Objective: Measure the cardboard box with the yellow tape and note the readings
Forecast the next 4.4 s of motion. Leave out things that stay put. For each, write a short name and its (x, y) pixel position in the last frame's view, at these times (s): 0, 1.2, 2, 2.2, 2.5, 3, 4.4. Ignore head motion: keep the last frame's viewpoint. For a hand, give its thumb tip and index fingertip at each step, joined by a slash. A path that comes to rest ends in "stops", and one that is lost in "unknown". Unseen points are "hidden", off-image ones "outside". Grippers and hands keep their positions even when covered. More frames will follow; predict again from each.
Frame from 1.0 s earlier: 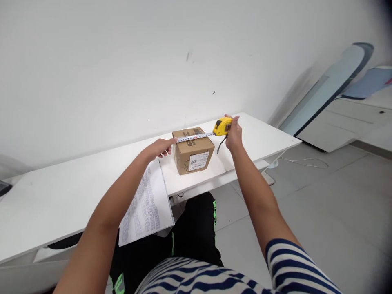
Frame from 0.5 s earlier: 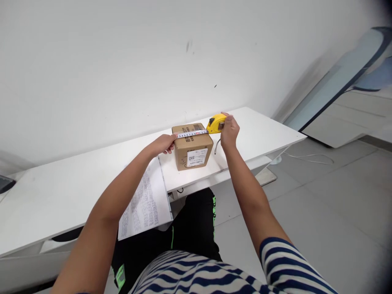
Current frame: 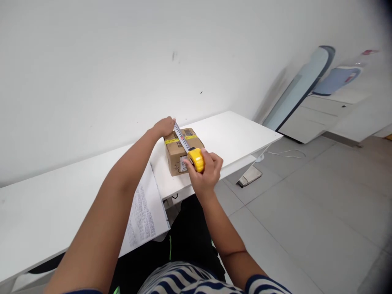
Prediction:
yellow tape measure: (196, 159) (194, 157) (195, 159) (195, 159) (195, 161) (194, 165) (193, 168)
left hand: (175, 119)/(173, 126) (182, 129)/(177, 133) stops
right hand: (185, 161)/(201, 148) (185, 160)/(196, 147) (185, 162)/(197, 150) (184, 162)/(197, 150) (184, 163)/(197, 152) (183, 166)/(199, 159) (184, 170)/(198, 167)

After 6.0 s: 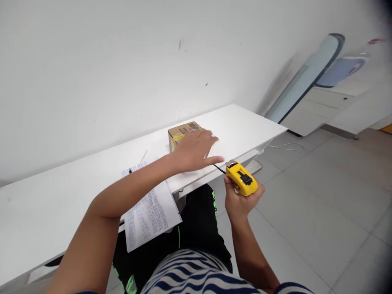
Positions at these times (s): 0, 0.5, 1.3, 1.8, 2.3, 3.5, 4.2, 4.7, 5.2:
yellow tape measure: (241, 178) (243, 173) (215, 161) (203, 169) (256, 152) (229, 142) (144, 152) (121, 153) (124, 157)
cardboard box with yellow tape: (184, 139) (172, 152) (187, 153) (194, 155) stops
red and black pen: (130, 171) (130, 171) (130, 171) (130, 171) (130, 171) (130, 171) (130, 171) (130, 171) (142, 178)
left hand: (218, 157)/(213, 144) (170, 172)/(151, 150) (182, 173)/(168, 154) (194, 169)/(187, 174) (173, 129)/(168, 135) (180, 141)/(174, 147) (132, 148)/(151, 162) (108, 153)/(126, 154) (110, 157)/(130, 156)
right hand: (224, 176)/(246, 177) (244, 173)/(239, 166) (206, 164)/(218, 154) (195, 184)/(204, 158) (246, 156)/(268, 143) (225, 146)/(231, 133) (139, 162)/(136, 145) (145, 180)/(135, 177) (148, 179)/(143, 171)

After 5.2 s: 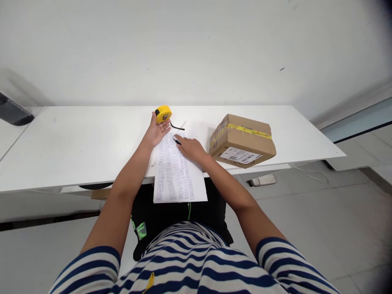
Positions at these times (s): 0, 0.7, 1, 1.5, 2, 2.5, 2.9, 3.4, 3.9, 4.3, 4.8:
yellow tape measure: (163, 114) (167, 114) (168, 115) (170, 116) (170, 115) (169, 115) (170, 115) (170, 115) (170, 115) (153, 105) (263, 174)
red and black pen: (178, 142) (204, 144) (204, 143) (202, 143) (203, 143) (203, 143) (203, 143) (203, 143) (206, 142) (197, 136) (197, 136)
left hand: (152, 109)/(167, 116) (156, 109)/(170, 117) (156, 109)/(171, 118) (158, 110)/(172, 119) (159, 110)/(172, 119) (158, 109)/(171, 119) (159, 109)/(172, 118) (159, 110)/(172, 119) (159, 109)/(172, 118) (142, 103)/(158, 109) (265, 156)/(240, 161)
right hand: (180, 145)/(176, 137) (194, 135)/(190, 140) (188, 140)/(194, 148) (188, 141)/(195, 148) (190, 141)/(196, 147) (190, 141)/(198, 147) (191, 140)/(198, 147) (191, 139)/(200, 147) (192, 137)/(196, 145) (187, 139)/(181, 131) (236, 169)/(264, 154)

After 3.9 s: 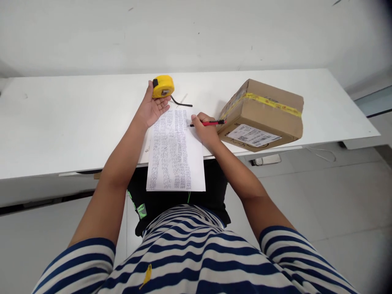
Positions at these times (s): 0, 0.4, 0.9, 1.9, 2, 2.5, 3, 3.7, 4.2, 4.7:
yellow tape measure: (163, 87) (138, 72) (284, 167) (335, 109) (349, 124) outside (286, 164) (271, 133) (276, 133) (349, 173)
red and black pen: (208, 123) (195, 115) stops
left hand: (148, 78)/(165, 90) (121, 69)/(146, 78) (299, 146)/(253, 149) (253, 72)/(233, 84) (253, 57)/(237, 73) outside/(320, 128) (328, 50)/(314, 57) (311, 88)/(281, 90) (308, 83)/(291, 81) outside/(343, 139)
right hand: (191, 115)/(196, 126) (185, 118)/(178, 108) (246, 159)/(291, 141) (329, 115)/(339, 107) (337, 124)/(356, 121) (363, 145)/(384, 135) (280, 163)/(354, 182) (266, 133)/(319, 129) (271, 138)/(331, 129) (302, 165)/(367, 182)

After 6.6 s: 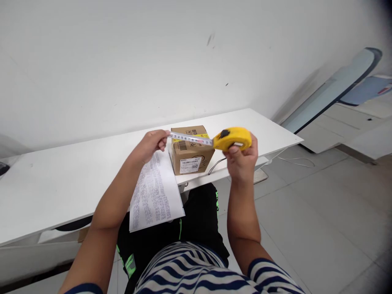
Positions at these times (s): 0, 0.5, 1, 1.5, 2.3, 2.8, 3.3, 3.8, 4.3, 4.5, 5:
yellow tape measure: (232, 140) (223, 131) (228, 151) (148, 159) (130, 144) (135, 147) (145, 150) stops
red and black pen: (139, 161) (139, 161) (139, 161) (144, 166) (150, 173) (143, 187) (172, 156) (169, 159) stops
left hand: (173, 134)/(167, 144) (179, 139)/(170, 148) (164, 138)/(160, 148) (139, 152)/(154, 153) (139, 145)/(132, 145) (145, 148)/(133, 144) (155, 159)/(145, 145) stops
right hand: (227, 147)/(238, 131) (223, 135)/(227, 122) (219, 159)/(235, 141) (152, 167)/(146, 155) (150, 164)/(147, 165) (151, 168)/(149, 172) (163, 160)/(166, 163) (162, 165)/(164, 168) stops

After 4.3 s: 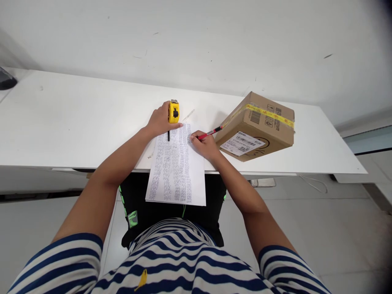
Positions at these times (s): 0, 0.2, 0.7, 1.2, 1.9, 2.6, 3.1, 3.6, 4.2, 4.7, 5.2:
yellow tape measure: (174, 112) (174, 111) (174, 112) (173, 112) (174, 113) (162, 96) (276, 148) (291, 164) (346, 127) (325, 121) (339, 164)
red and black pen: (206, 135) (205, 135) (205, 137) (204, 135) (204, 137) (181, 136) stops
left hand: (181, 128)/(173, 106) (181, 127)/(173, 106) (180, 127)/(174, 105) (181, 128)/(172, 106) (182, 126)/(172, 106) (180, 108)/(164, 94) (367, 139)/(292, 114) (320, 146)/(270, 160) (248, 91)/(237, 92) (253, 100)/(238, 105) (280, 74)/(261, 80)
right hand: (190, 138)/(190, 142) (190, 139)/(190, 142) (191, 138)/(191, 142) (191, 138)/(191, 143) (191, 139)/(192, 144) (192, 131)/(190, 119) (231, 162)/(260, 144) (268, 175)/(313, 150) (337, 131)/(354, 119) (319, 127)/(331, 114) (319, 162)/(364, 168)

